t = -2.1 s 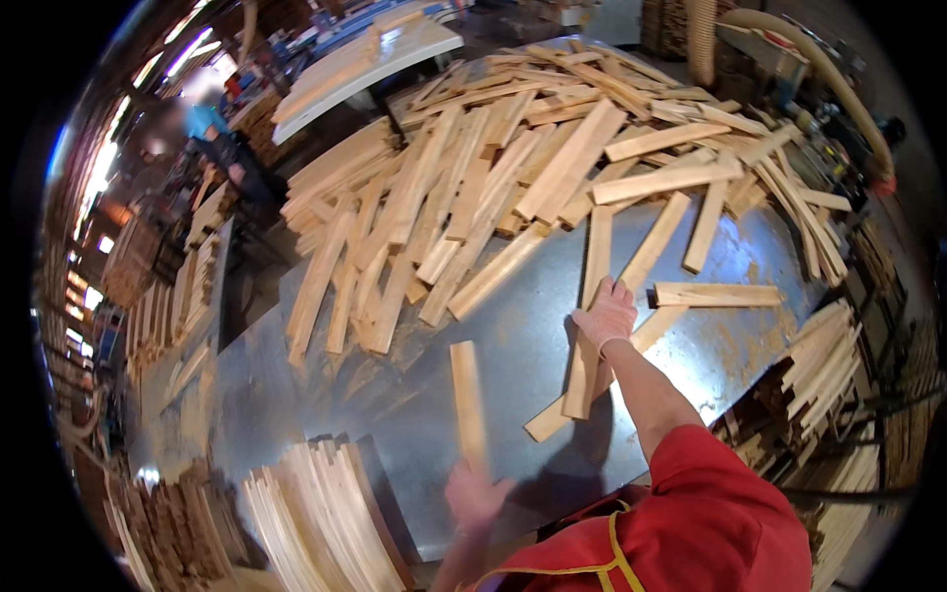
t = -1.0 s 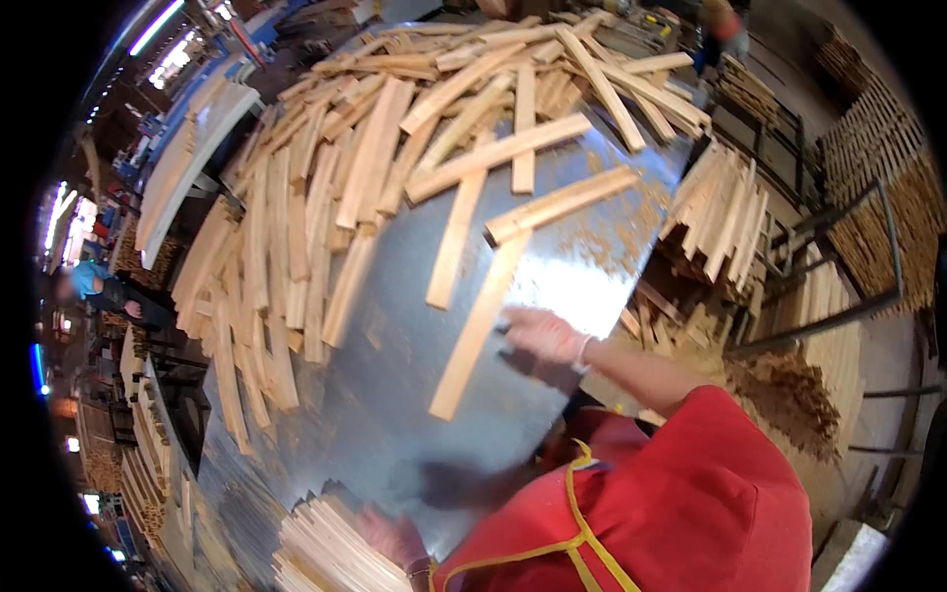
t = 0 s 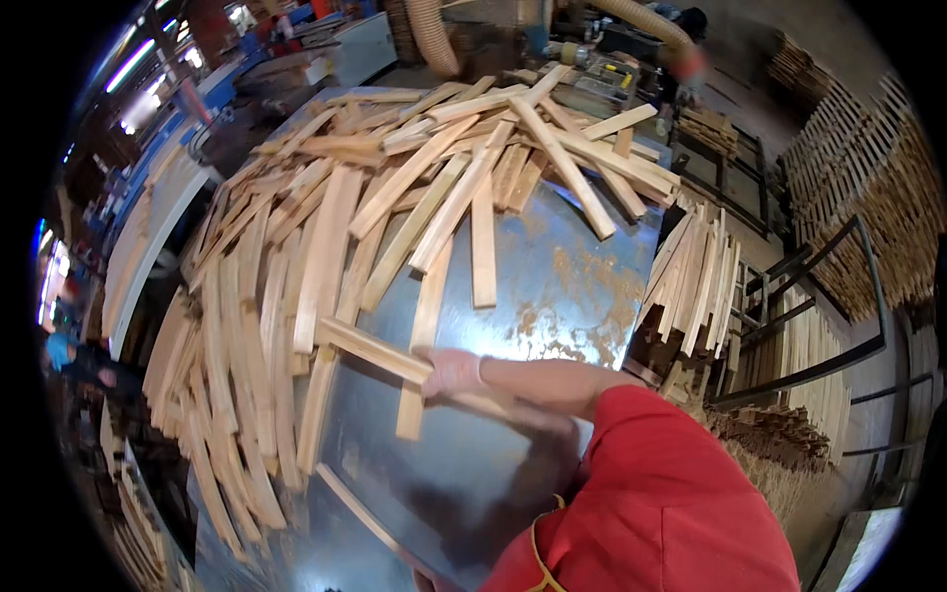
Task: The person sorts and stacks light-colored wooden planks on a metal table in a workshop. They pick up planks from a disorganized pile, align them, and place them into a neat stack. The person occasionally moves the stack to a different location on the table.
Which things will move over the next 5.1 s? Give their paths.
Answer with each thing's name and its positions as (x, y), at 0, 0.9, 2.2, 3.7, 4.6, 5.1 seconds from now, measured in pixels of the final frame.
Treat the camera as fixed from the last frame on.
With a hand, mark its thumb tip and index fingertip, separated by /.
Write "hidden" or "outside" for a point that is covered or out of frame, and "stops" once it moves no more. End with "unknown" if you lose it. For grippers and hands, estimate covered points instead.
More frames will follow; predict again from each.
long pale wooden plank: (373, 522) outside hidden hidden hidden hidden
light wooden plank: (425, 337) (426, 339) (506, 365) hidden hidden hidden
knotty wooden plank: (462, 195) (462, 195) (462, 195) (462, 195) (462, 195) (444, 282)
left hand: (439, 556)/(425, 545) outside outside (546, 434)/(530, 417) outside (459, 576)/(422, 582)
right hand: (424, 393)/(416, 359) (421, 389)/(407, 380) (543, 424)/(543, 388) (646, 243)/(661, 214) (515, 420)/(508, 399) (430, 263)/(466, 261)

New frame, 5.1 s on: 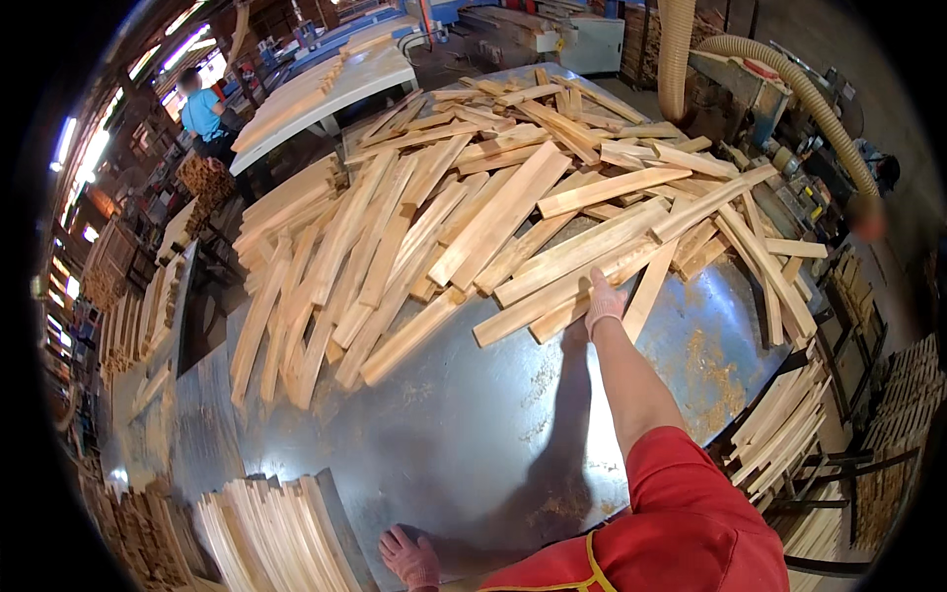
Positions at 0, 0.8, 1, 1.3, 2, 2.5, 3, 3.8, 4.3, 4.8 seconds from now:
knotty wooden plank: (595, 295) (476, 415) (476, 248) (479, 109) stops
wooden plank with brown grain: (559, 293) (455, 437) (428, 467) (428, 436) (507, 81) hidden hidden hidden hidden hidden
pale wooden plank: (713, 203) (713, 203) (713, 203) (713, 203) (713, 203) (533, 367) (420, 476) (346, 506) hidden hidden
golden-brown wooden plank: hidden hidden hidden hidden (681, 222) (681, 222) (681, 222) (694, 219) (582, 325) (421, 498)
left hand: (425, 541)/(390, 525) (464, 542)/(469, 520) (437, 560)/(448, 541) (449, 535)/(454, 512) (516, 493)/(511, 479) (525, 475)/(502, 447) (446, 539)/(433, 520) (404, 536)/(369, 513) (513, 480)/(484, 439) (470, 566)/(451, 544)
right hand: (597, 272)/(623, 289) (475, 490)/(470, 475) (470, 377)/(471, 376) (494, 485)/(483, 469) (546, 225)/(551, 191) (537, 385)/(529, 349) (418, 494)/(439, 492) (632, 266)/(628, 280) (556, 377)/(562, 360) (447, 493)/(451, 481)

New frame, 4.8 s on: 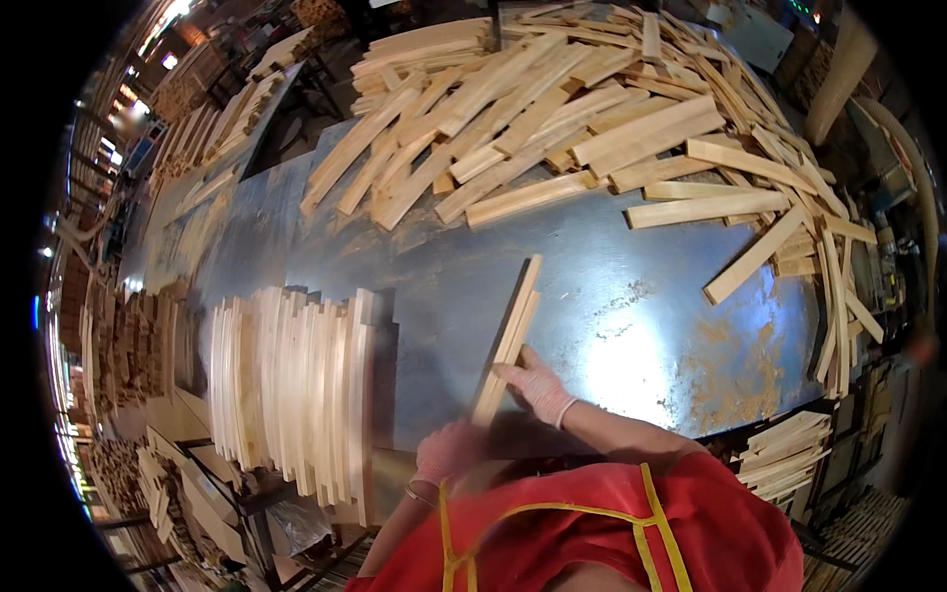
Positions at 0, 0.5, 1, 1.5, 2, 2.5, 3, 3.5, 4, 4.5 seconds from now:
golden-brown wooden plank: (506, 348) (369, 366) hidden hidden hidden hidden hidden hidden hidden hidden
yellowish wooden plank: (530, 198) (530, 198) (530, 198) (572, 257) (486, 332) (395, 395) hidden hidden hidden hidden
long whitish wooden plank: (503, 172) (503, 172) (503, 172) (568, 201) (455, 321) (381, 368) hidden hidden hidden hidden
honey-colored wooden plank: hidden hidden (744, 125) (744, 125) (744, 125) (744, 125) (690, 303) (578, 389) (430, 381) (401, 373)
cream wooden plank: hidden hidden hidden hidden hidden (771, 253) (734, 305) (666, 320) (456, 362) (430, 370)
left hand: (483, 450)/(473, 421) (386, 414)/(359, 394) (494, 188)/(469, 156) (563, 269)/(555, 257) (464, 425)/(460, 400) (465, 419)/(440, 388) (578, 334)/(589, 298) (474, 462)/(471, 456) (428, 458)/(427, 456) (472, 401)/(452, 372)
right hand: (498, 364)/(502, 355) (553, 314)/(551, 314) (575, 202)/(579, 202) (592, 220)/(590, 220) (478, 389)/(492, 373) (469, 374)/(468, 365) (751, 266)/(778, 279) (684, 280)/(706, 274) (439, 370)/(445, 336) (650, 289)/(643, 289)

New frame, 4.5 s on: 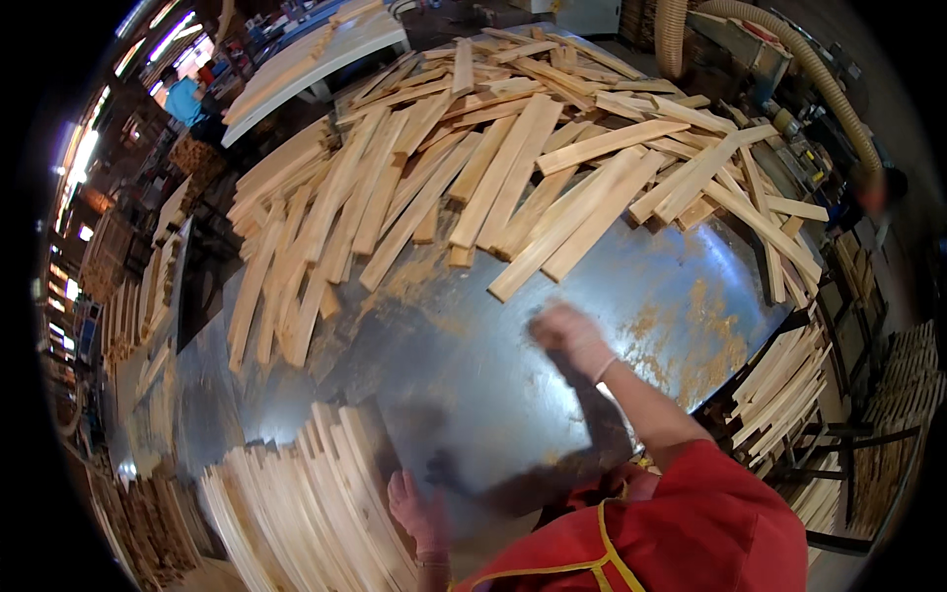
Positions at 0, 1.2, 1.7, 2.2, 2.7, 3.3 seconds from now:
wide pale wooden plank: (499, 169) (491, 309) (394, 445) (389, 464) (389, 464) hidden
smooth pale wooden plank: (565, 222) (561, 312) (441, 455) hidden hidden hidden
beige wooden plank: (602, 215) (584, 289) (507, 389) (512, 400) (501, 419) (436, 447)
golden wooden plank: (540, 200) (540, 200) (540, 200) (540, 200) (473, 405) (418, 460)
pinkish wooden plank: (519, 175) (519, 175) (519, 175) (519, 175) (449, 377) (393, 460)
left hand: (437, 489)/(406, 471) (519, 413)/(496, 411) (459, 540)/(431, 535) (489, 489)/(451, 470) (477, 449)/(479, 436) (466, 537)/(448, 526)
right hand: (549, 322)/(544, 324) (573, 349)/(580, 317) (466, 494)/(467, 446) (490, 393)/(501, 361) (498, 412)/(486, 392) (456, 475)/(461, 469)

